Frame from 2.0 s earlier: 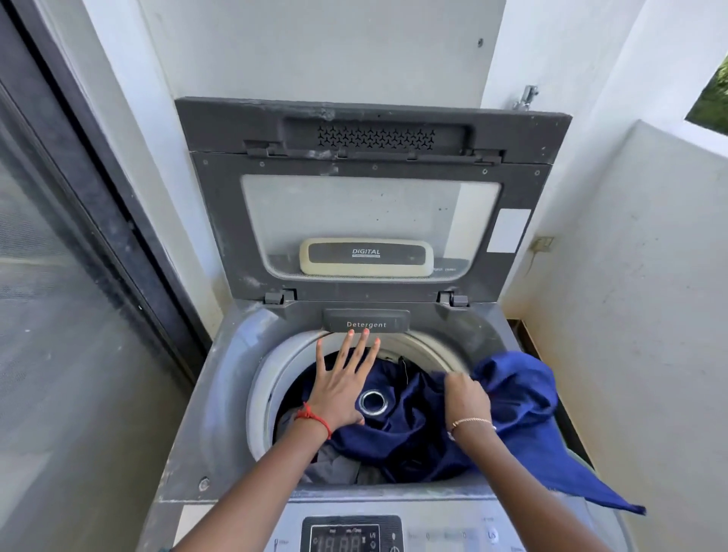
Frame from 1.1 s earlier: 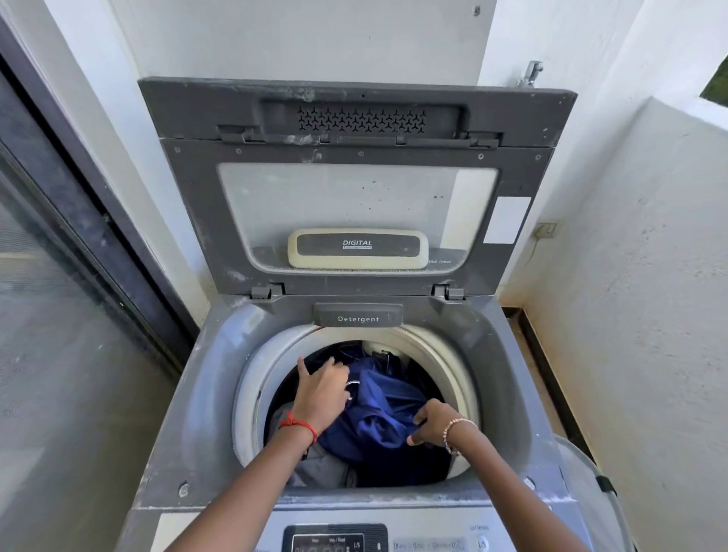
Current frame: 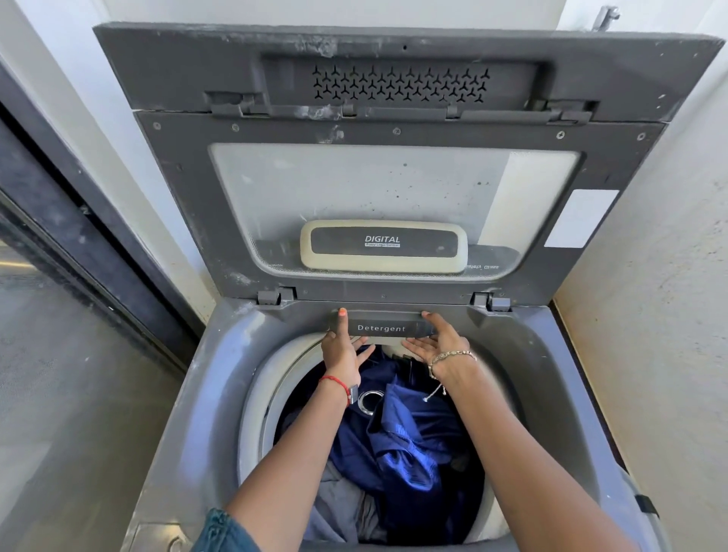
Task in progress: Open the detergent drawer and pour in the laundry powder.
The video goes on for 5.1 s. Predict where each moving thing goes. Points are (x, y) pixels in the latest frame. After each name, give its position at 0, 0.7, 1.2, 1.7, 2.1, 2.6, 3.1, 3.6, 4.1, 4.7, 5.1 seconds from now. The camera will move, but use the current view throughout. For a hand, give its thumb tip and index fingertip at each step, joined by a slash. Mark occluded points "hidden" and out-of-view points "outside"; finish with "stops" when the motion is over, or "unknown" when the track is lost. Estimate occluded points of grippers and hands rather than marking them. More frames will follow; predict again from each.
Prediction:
grey detergent drawer: (382, 324) (382, 326) (382, 325) (382, 328) (381, 340) (382, 343) (391, 342) stops
left hand: (344, 309)/(348, 323) (342, 310)/(347, 326) (339, 308)/(347, 319) (337, 310)/(349, 322) (334, 335)/(350, 355) (344, 344)/(354, 361) outside/(723, 341) unknown
right hand: (413, 316)/(418, 330) (417, 313)/(427, 321) (418, 315)/(425, 323) (419, 319)/(434, 330) (419, 345)/(427, 349) (437, 361)/(436, 375) outside unknown

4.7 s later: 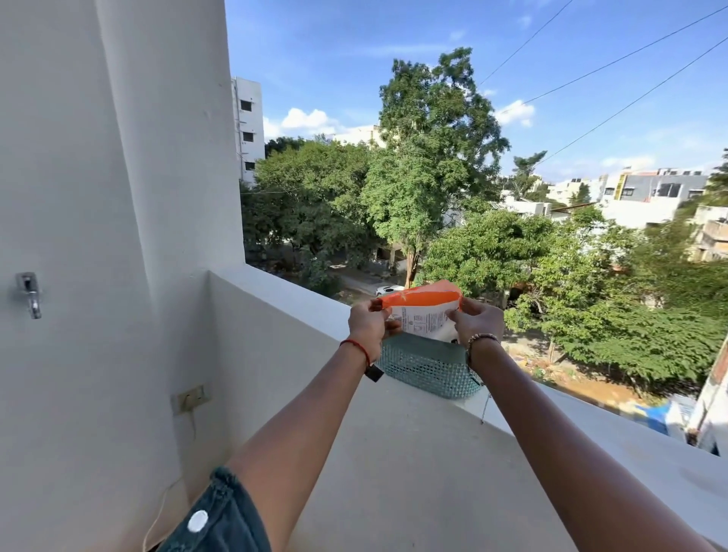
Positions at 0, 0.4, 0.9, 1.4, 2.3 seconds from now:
orange laundry powder packet: (421, 312) (406, 266) (144, 346) outside outside
left hand: (388, 311)/(388, 303) (363, 257)/(365, 252) (35, 343)/(38, 325) unknown
right hand: (445, 311)/(458, 299) (437, 276)/(464, 260) (217, 364)/(281, 351) outside outside

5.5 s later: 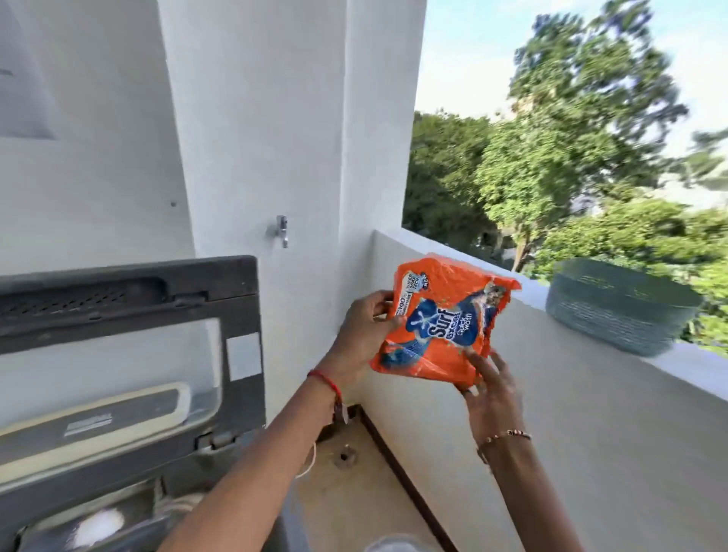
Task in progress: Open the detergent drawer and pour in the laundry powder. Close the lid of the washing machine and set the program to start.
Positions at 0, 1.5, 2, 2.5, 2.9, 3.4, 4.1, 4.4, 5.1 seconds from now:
orange laundry powder packet: (444, 322) (634, 276) (646, 278) hidden hidden hidden hidden hidden hidden
left hand: (404, 320)/(402, 299) (579, 274)/(571, 275) (515, 282)/(487, 264) (171, 475)/(123, 421) outside outside (46, 529)/(21, 544) (70, 476)/(19, 465) (53, 318)/(8, 271)
right hand: (461, 355)/(476, 339) (646, 296)/(675, 314) (540, 302)/(593, 286) (208, 474)/(261, 415) (138, 537)/(161, 479) (174, 524)/(155, 516) (162, 481)/(165, 482) (136, 466)/(146, 455) (54, 308)/(75, 265)

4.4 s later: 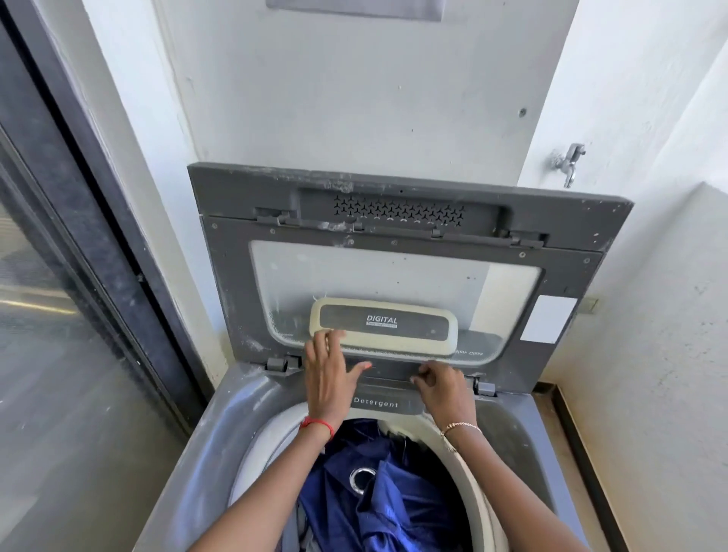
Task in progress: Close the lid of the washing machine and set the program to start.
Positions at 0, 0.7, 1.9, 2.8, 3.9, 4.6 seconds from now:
washing machine lid with window: (392, 279) (396, 274) (379, 421) (371, 468) (370, 518) (370, 518)
left hand: (371, 363)/(344, 338) (415, 230)/(381, 174) outside/(356, 483) outside/(370, 541) outside/(359, 536) outside/(360, 546)
right hand: (414, 378)/(420, 372) (411, 219)/(432, 177) outside/(412, 494) outside/(382, 544) outside outside

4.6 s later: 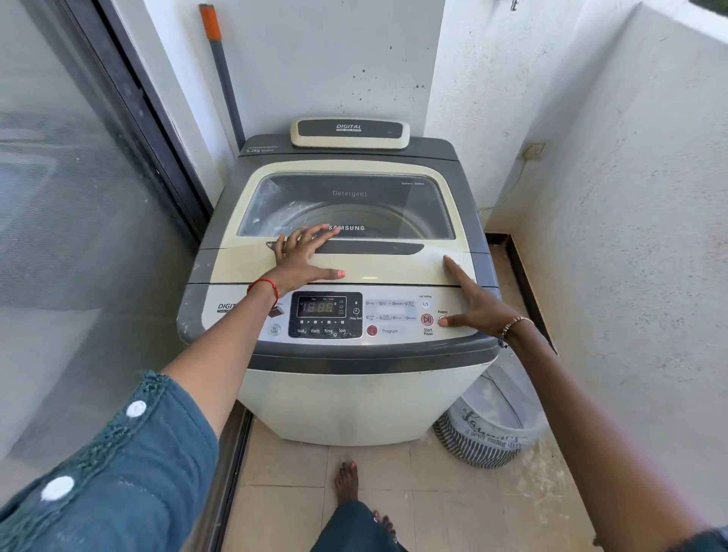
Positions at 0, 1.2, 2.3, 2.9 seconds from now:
right hand: (438, 325)/(444, 259) (443, 319)/(450, 255) (417, 325)/(440, 262) (411, 332)/(439, 262)

